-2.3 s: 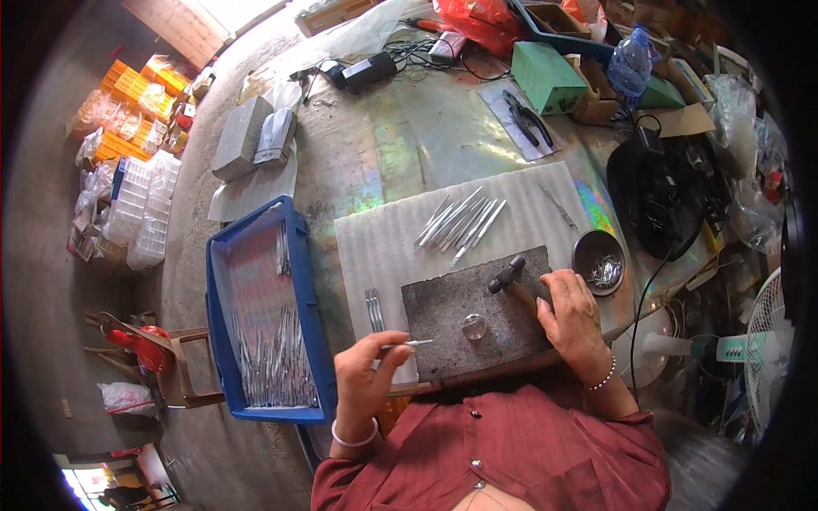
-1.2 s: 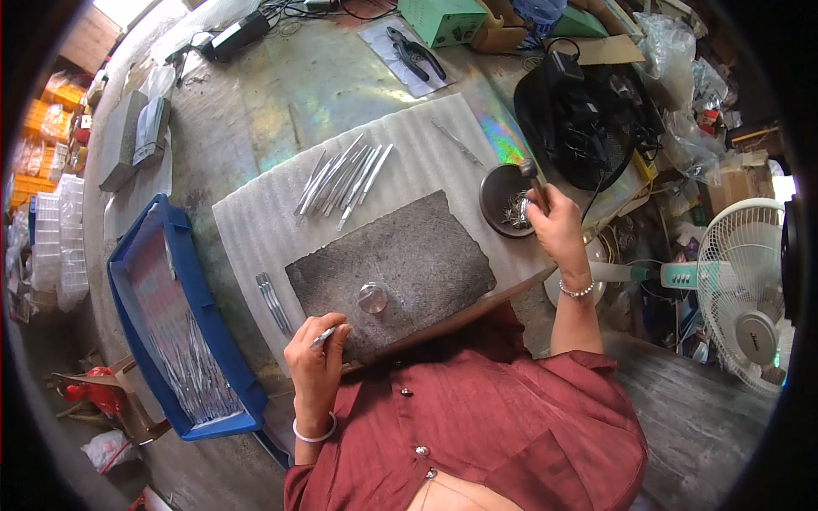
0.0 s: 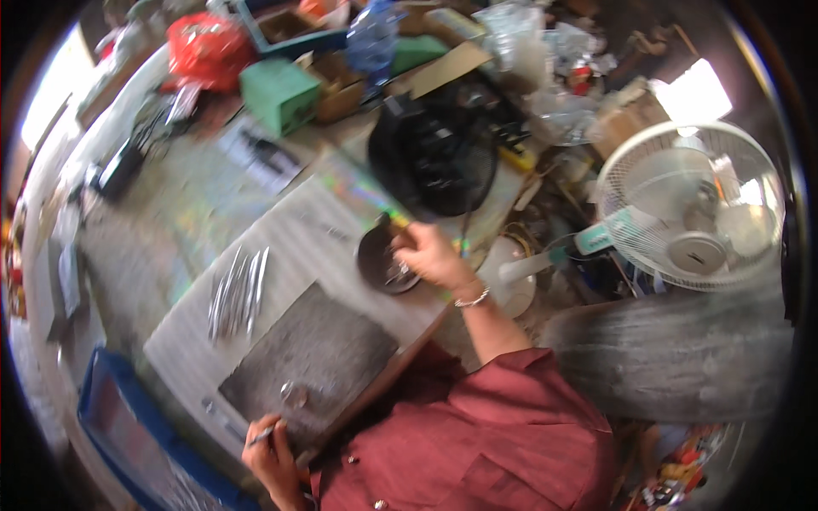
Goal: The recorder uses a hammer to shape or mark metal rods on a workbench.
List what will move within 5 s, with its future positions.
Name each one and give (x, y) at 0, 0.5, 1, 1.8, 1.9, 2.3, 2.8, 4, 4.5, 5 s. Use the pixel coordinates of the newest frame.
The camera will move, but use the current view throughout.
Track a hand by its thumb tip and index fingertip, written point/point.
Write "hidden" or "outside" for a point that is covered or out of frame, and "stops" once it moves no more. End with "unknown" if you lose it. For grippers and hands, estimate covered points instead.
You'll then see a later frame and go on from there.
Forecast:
small wooden-handled hammer: (397, 231) (397, 237) (342, 284) (316, 359) (313, 377) (306, 410) (305, 414) (328, 423) (348, 401) (406, 237)
slim silver metal rod: (262, 434) (262, 440) (271, 444) (285, 448) (284, 461) (277, 483) (269, 456) (285, 465) (278, 456) (277, 435)
left hand: (277, 424)/(277, 421) (281, 424)/(283, 420) (279, 422)/(280, 425) (320, 437)/(313, 430) (316, 448)/(310, 440) (316, 469)/(312, 464) (289, 453)/(292, 445) (295, 460)/(301, 448) (289, 453)/(292, 440) (284, 433)/(288, 424)
right hand: (399, 249)/(399, 242) (387, 259)/(388, 262) (334, 313)/(338, 318) (319, 393)/(324, 390) (319, 412)/(320, 406) (319, 443)/(323, 435) (311, 448)/(316, 446) (321, 451)/(320, 437) (326, 439)/(332, 430) (396, 252)/(397, 252)

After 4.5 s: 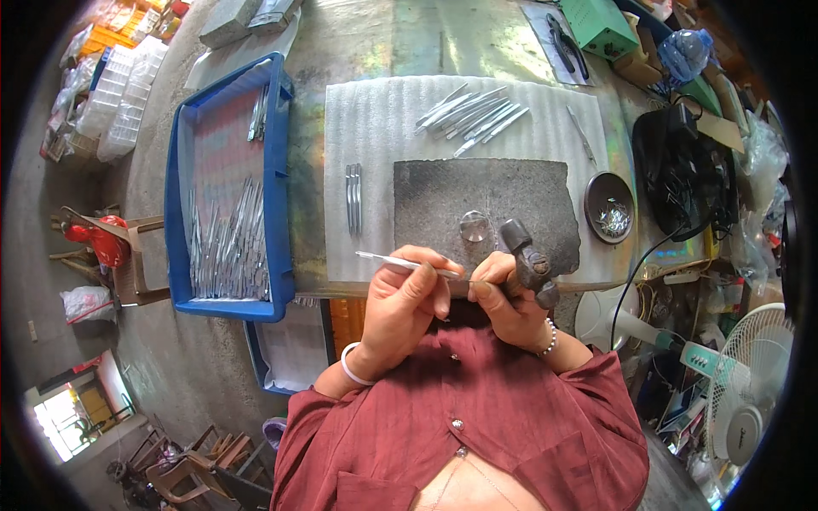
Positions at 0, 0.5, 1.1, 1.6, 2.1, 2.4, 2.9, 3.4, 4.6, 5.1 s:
small wooden-handled hammer: (527, 271) (631, 201) (516, 235) (541, 270) (564, 284) (555, 287) (568, 267) (573, 266) (562, 241) (562, 241)
slim silver metal rod: (408, 264) (423, 245) (432, 260) (493, 307) (504, 291) (500, 287) (495, 286) (503, 287) (418, 253) (429, 242)
left hand: (424, 270)/(439, 261) (435, 249)/(444, 245) (456, 257)/(466, 250) (491, 312)/(495, 314) (499, 298)/(504, 308) (497, 293)/(505, 306) (489, 296)/(497, 308) (498, 294)/(504, 307) (416, 260)/(435, 261) (431, 249)/(438, 245)
right hand: (469, 288)/(482, 284) (615, 204)/(615, 205) (485, 259)/(481, 258) (517, 295)/(518, 288) (555, 302)/(560, 277) (548, 308)/(553, 276) (556, 285)/(567, 256) (559, 285)/(568, 257) (546, 171)/(548, 147) (484, 143)/(481, 129)

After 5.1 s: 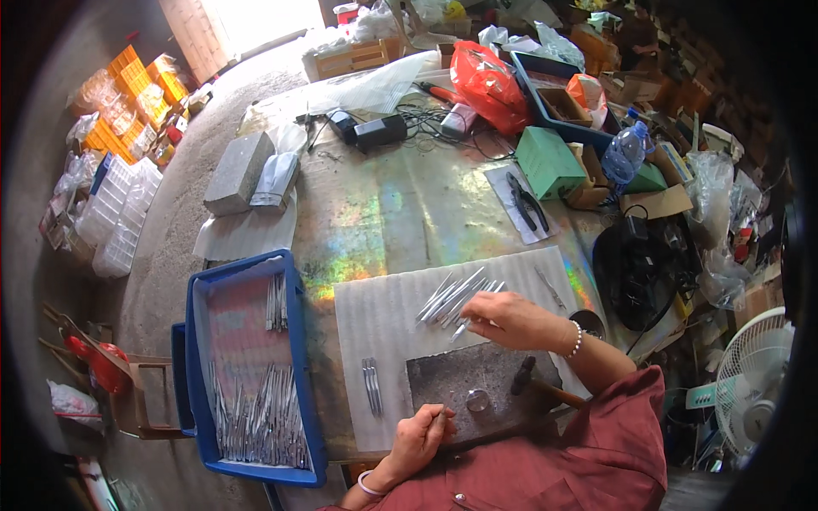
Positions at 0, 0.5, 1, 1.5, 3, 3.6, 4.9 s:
yellow paper slip with white back: (276, 176) (276, 176) (276, 176) (271, 172) (272, 176) (269, 173) (272, 139)
left hand: (443, 418)/(448, 413) (432, 427)/(443, 428) (435, 429)/(442, 429) (432, 427)/(436, 433) (452, 431)/(459, 437) (445, 432)/(452, 436) (428, 429)/(442, 426)
right hand: (474, 330)/(470, 318) (321, 218)/(322, 213) (289, 177)/(293, 175) (276, 176)/(281, 176) (276, 160)/(279, 166) (273, 168)/(277, 173) (284, 143)/(288, 143)

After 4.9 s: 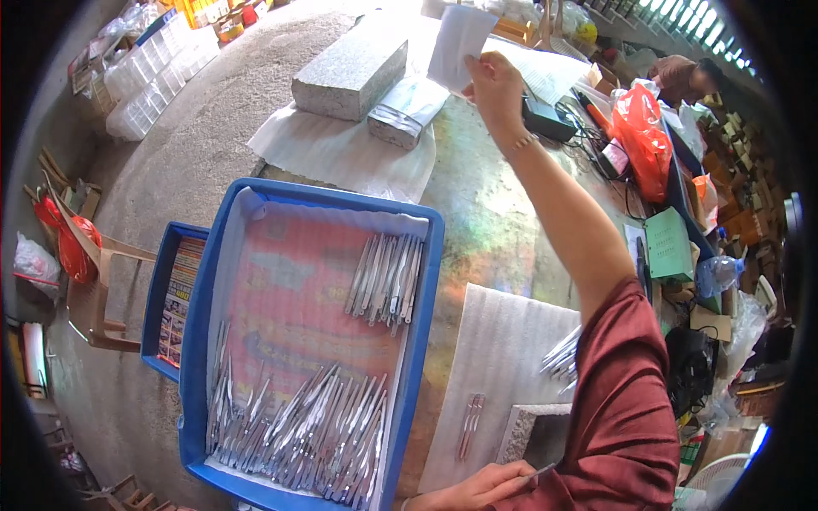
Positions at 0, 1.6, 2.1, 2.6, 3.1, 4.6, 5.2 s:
slim silver metal rod: (537, 473) (486, 453) (477, 472) (475, 475) (473, 478) (471, 479) (471, 486)
yellow paper slip with white back: (459, 49) (555, 432) (557, 449) (532, 459) (526, 455) (565, 463) (539, 456)
blue carbon paper sheet: hidden (523, 456) (530, 477) (506, 486) (494, 484) (530, 473) (554, 460)
left hand: (525, 481)/(534, 477) (484, 469)/(490, 457) (476, 475)/(485, 473) (487, 482)/(487, 483) (489, 479)/(486, 477) (480, 486)/(477, 493) (480, 490)/(481, 496)
right hand: (471, 62)/(471, 66) (568, 466)/(580, 453) (570, 471)/(574, 465) (518, 500)/(535, 479) (512, 484)/(523, 470) (601, 427)/(598, 423) (579, 441)/(589, 445)

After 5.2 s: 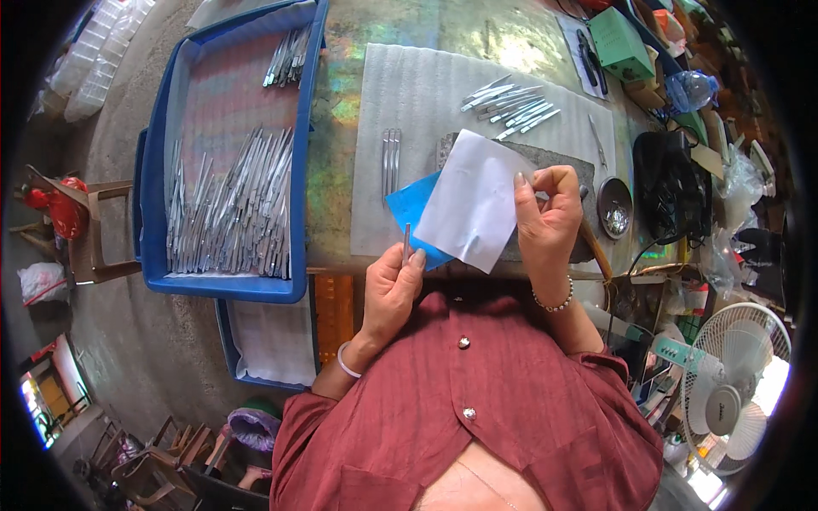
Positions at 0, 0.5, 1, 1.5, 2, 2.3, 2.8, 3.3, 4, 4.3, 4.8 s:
slim silver metal rod: (406, 250) (397, 248) (409, 239) (426, 224) (422, 230) (417, 230) (418, 236) (418, 235) (418, 240) (420, 241) (456, 245)
yellow paper slip with white back: (474, 201) (447, 201) (480, 223) (486, 220) (486, 228) (484, 238) (481, 239) (487, 223) (481, 228) (477, 236) (481, 237)
blue carbon paper sheet: (419, 215) (419, 215) (419, 215) (419, 215) (419, 215) (471, 190) (436, 222) (436, 222) (436, 222) (443, 213) (443, 208)
left hand: (418, 255)/(423, 267) (414, 250)/(422, 260) (422, 246)/(427, 253) (440, 232)/(417, 243) (433, 244)/(415, 257) (434, 237)/(413, 251) (434, 241)/(417, 255) (435, 244)/(416, 257) (435, 245)/(425, 254) (434, 247)/(423, 258) (450, 254)/(446, 241)
right hand: (518, 177)/(535, 186) (494, 200)/(514, 202) (539, 206)/(541, 171) (518, 242)/(515, 206) (522, 211)/(526, 206) (516, 227)/(524, 213) (485, 290)/(482, 243) (487, 270)/(482, 238) (490, 237)/(495, 186) (489, 238)/(498, 190) (489, 242)/(487, 214)

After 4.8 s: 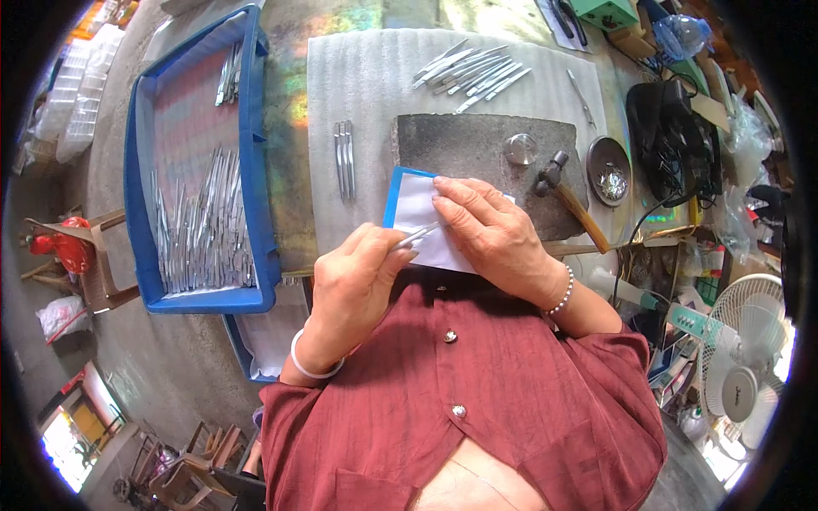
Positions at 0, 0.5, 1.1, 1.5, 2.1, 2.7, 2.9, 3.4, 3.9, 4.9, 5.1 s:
small wooden-handled hammer: (570, 199) (561, 194) (514, 230) (503, 229) (509, 232) (572, 202) (576, 211) stops
slim silver metal rod: (409, 239) (457, 216) (455, 219) (453, 220) (455, 219) (441, 217) (417, 225) (376, 261) (373, 258) (362, 243) (362, 235)
yellow paper slip with white back: (445, 224) (463, 226) (463, 226) (463, 226) (463, 226) (463, 226) (461, 221) (456, 221) (469, 206) (605, 28) (634, 42)
blue carbon paper sheet: (396, 199) (403, 196) (403, 196) (403, 196) (403, 196) (403, 196) (402, 190) (409, 201) (416, 170) outside (655, 38)
left hand: (403, 249)/(398, 236) (444, 231)/(455, 210) (441, 246)/(454, 219) (445, 248)/(453, 221) (447, 247)/(454, 221) (432, 231)/(426, 213) (411, 242)/(388, 214) (393, 270)/(341, 238) (383, 270)/(323, 253) (352, 257)/(303, 220) (353, 247)/(313, 211)
right hand: (455, 227)/(445, 198) (568, 213)/(572, 177) (515, 248)/(511, 208) (507, 250)/(504, 206) (508, 252)/(506, 205) (565, 214)/(577, 182) (498, 230)/(509, 177) (482, 217)/(493, 193) (488, 208)/(501, 200) (615, 39)/(606, 34) (634, 53)/(630, 51)

